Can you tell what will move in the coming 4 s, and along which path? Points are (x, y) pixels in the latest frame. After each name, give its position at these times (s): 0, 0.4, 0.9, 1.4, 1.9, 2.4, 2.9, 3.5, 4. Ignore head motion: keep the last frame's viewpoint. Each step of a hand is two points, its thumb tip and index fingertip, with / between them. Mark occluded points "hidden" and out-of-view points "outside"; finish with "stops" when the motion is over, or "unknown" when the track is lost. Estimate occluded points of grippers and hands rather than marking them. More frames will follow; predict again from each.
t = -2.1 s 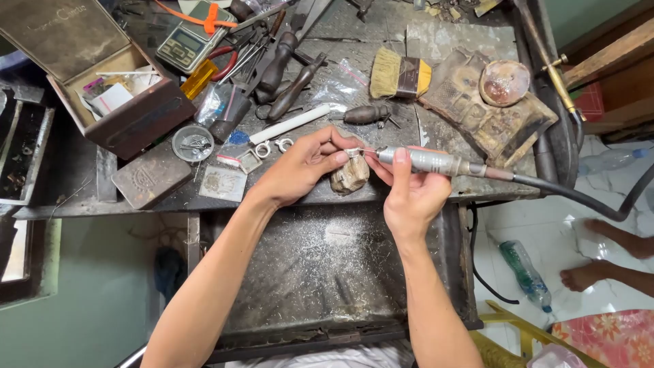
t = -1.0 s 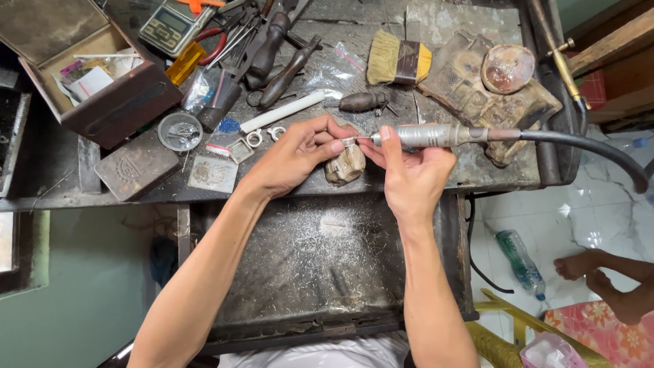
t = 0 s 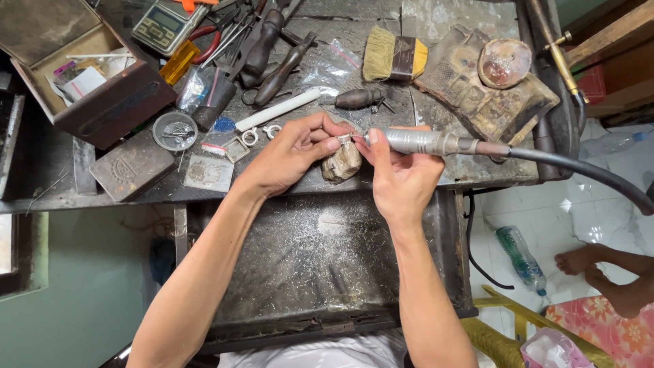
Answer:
silver rotary tool handpiece: (425, 142) (426, 146) (422, 145) (420, 148) (424, 149) (417, 149) (452, 129) (376, 78) (432, 142)
right hand: (376, 134)/(386, 133) (382, 134)/(388, 135) (374, 135)/(384, 135) (372, 137)/(380, 138) (376, 137)/(387, 138) (369, 137)/(381, 136) (413, 111)/(419, 115) (339, 77)/(347, 90) (390, 130)/(398, 119)

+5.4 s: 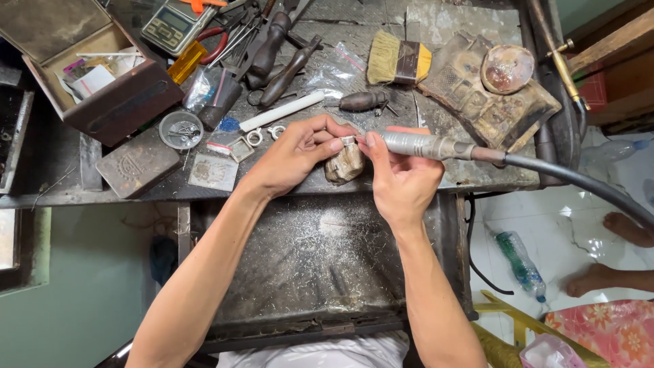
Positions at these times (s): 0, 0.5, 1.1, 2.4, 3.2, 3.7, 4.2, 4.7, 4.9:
silver rotary tool handpiece: (421, 145) (422, 146) (419, 146) (426, 149) (453, 140) (445, 117) (447, 143) (433, 153) (429, 152)
right hand: (370, 137)/(383, 132) (375, 135)/(385, 134) (368, 133)/(382, 132) (377, 136)/(388, 134) (413, 120)/(419, 116) (434, 103)/(425, 112) (425, 124)/(416, 124) (389, 141)/(399, 137) (386, 139)/(395, 135)

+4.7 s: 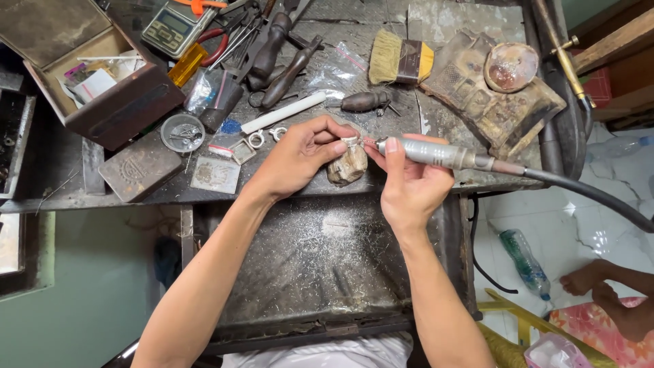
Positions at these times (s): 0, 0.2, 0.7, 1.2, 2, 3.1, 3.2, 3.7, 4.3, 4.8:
silver rotary tool handpiece: (437, 154) (433, 153) (420, 147) (408, 146) (436, 133) (437, 158) stops
silver ring: (350, 141) (350, 142) (349, 141) (350, 141) (348, 141) (321, 183) (321, 181) (319, 176) (296, 189) (291, 224)
wide brush with yellow stub handle: (403, 59) (403, 59) (403, 59) (403, 59) (403, 59) (396, 68) (386, 93) (362, 159) (378, 194) (369, 222)
left hand: (347, 147)/(352, 135) (347, 147)/(351, 136) (351, 147)/(353, 137) (351, 148)/(355, 139) (344, 144)/(351, 132) (328, 191)/(328, 154) (322, 187)/(321, 148) (317, 181)/(311, 142) (308, 193)/(312, 180) (303, 216)/(302, 219)
right hand: (392, 142)/(402, 137) (389, 140)/(398, 136) (376, 137)/(389, 135) (368, 135)/(386, 134) (440, 120)/(425, 126) (393, 88)/(427, 43) (379, 108)/(404, 94) (371, 172)/(369, 154) (384, 209)/(396, 184) (375, 231)/(385, 201)

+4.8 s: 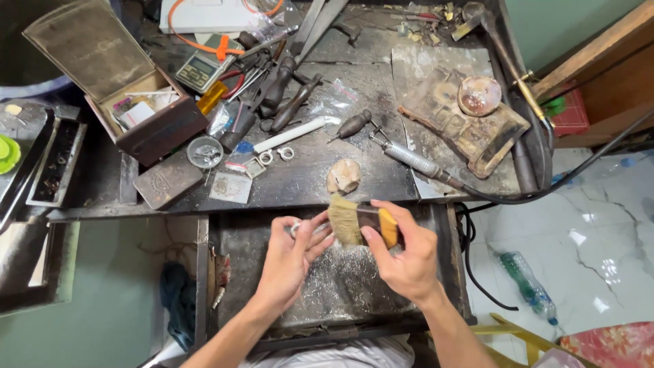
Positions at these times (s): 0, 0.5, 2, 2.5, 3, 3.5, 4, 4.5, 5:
silver rotary tool handpiece: (413, 160) (413, 160) (413, 160) (413, 160) (413, 160) (398, 153) (406, 142) (413, 133) (413, 133)
silver ring: (295, 229) hidden hidden hidden (324, 204) hidden hidden hidden (315, 161)
wide brush with yellow stub handle: (363, 224) (361, 221) (328, 222) (350, 240) (418, 176) (440, 144) (392, 116) (374, 159) (371, 211)
short tool with dark bulbous wooden handle: (353, 126) (353, 126) (353, 126) (353, 126) (353, 126) (353, 125) (339, 88) (334, 92) (334, 92)
small clear zip bag: (334, 101) (334, 101) (334, 101) (334, 101) (334, 101) (336, 94) (325, 82) (319, 100) (319, 100)
left hand: (306, 221)/(305, 225) (332, 248)/(336, 251) (357, 310)/(379, 300) (338, 231)/(339, 230) (333, 209)/(329, 198) (351, 144)/(343, 124) (329, 109)/(333, 99) (291, 157)/(295, 146) (319, 170)/(321, 154)
right hand: (368, 231)/(376, 206) (357, 222)/(359, 194) (323, 228)/(306, 214) (344, 246)/(345, 217) (425, 179)/(434, 185) (452, 141)/(454, 144) (394, 122)/(395, 110) (401, 170)/(363, 166) (393, 224)/(368, 214)

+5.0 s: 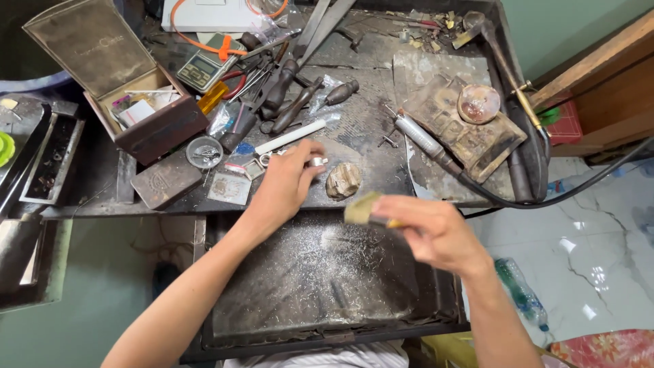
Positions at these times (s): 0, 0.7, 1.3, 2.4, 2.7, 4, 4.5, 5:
silver ring: (319, 162) (314, 169) (309, 169) (288, 163) (277, 159) (268, 161) (290, 165) (281, 164)
wide brush with yellow stub handle: (373, 213) (379, 199) (417, 160) (311, 158) (305, 155) (301, 172) (298, 175) (296, 178)
left hand: (323, 170)/(325, 154) (317, 172)/(319, 161) (313, 171)/(311, 163) (289, 171)/(292, 160) (280, 163)/(280, 154) (271, 163)/(270, 154) (292, 169)/(291, 160) (281, 167)/(280, 159)
right hand: (395, 226)/(371, 215) (383, 217)/(364, 200) (423, 175)/(417, 160) (331, 159)/(304, 151) (327, 158)/(290, 149) (335, 170)/(290, 166) (344, 147)/(351, 114) (316, 175)/(296, 141)

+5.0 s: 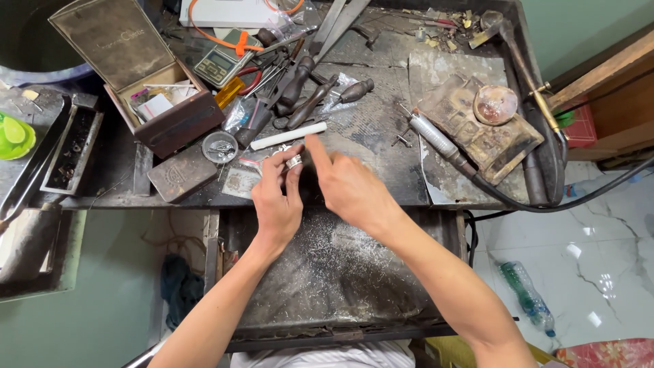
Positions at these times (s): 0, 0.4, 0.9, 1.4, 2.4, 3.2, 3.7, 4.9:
silver ring: (294, 162) (292, 161) (278, 157) (275, 156) (313, 171) (324, 175) (337, 189) (325, 183)
wide brush with yellow stub handle: (309, 176) (307, 178) (309, 151) (310, 192) (350, 176) (392, 156) (381, 200) (363, 217)
left hand: (295, 165)/(294, 157) (294, 164)/(293, 156) (280, 160)/(276, 152) (275, 159)/(271, 150) (316, 175)/(314, 165) (327, 182)/(327, 171) (340, 193)/(340, 185) (327, 188)/(327, 180)
right hand: (328, 173)/(310, 139) (335, 197)/(312, 168) (332, 160)/(304, 136) (341, 195)/(314, 197) (378, 182)/(353, 178) (412, 171)/(388, 155) (391, 216)/(372, 204) (386, 230)/(363, 221)

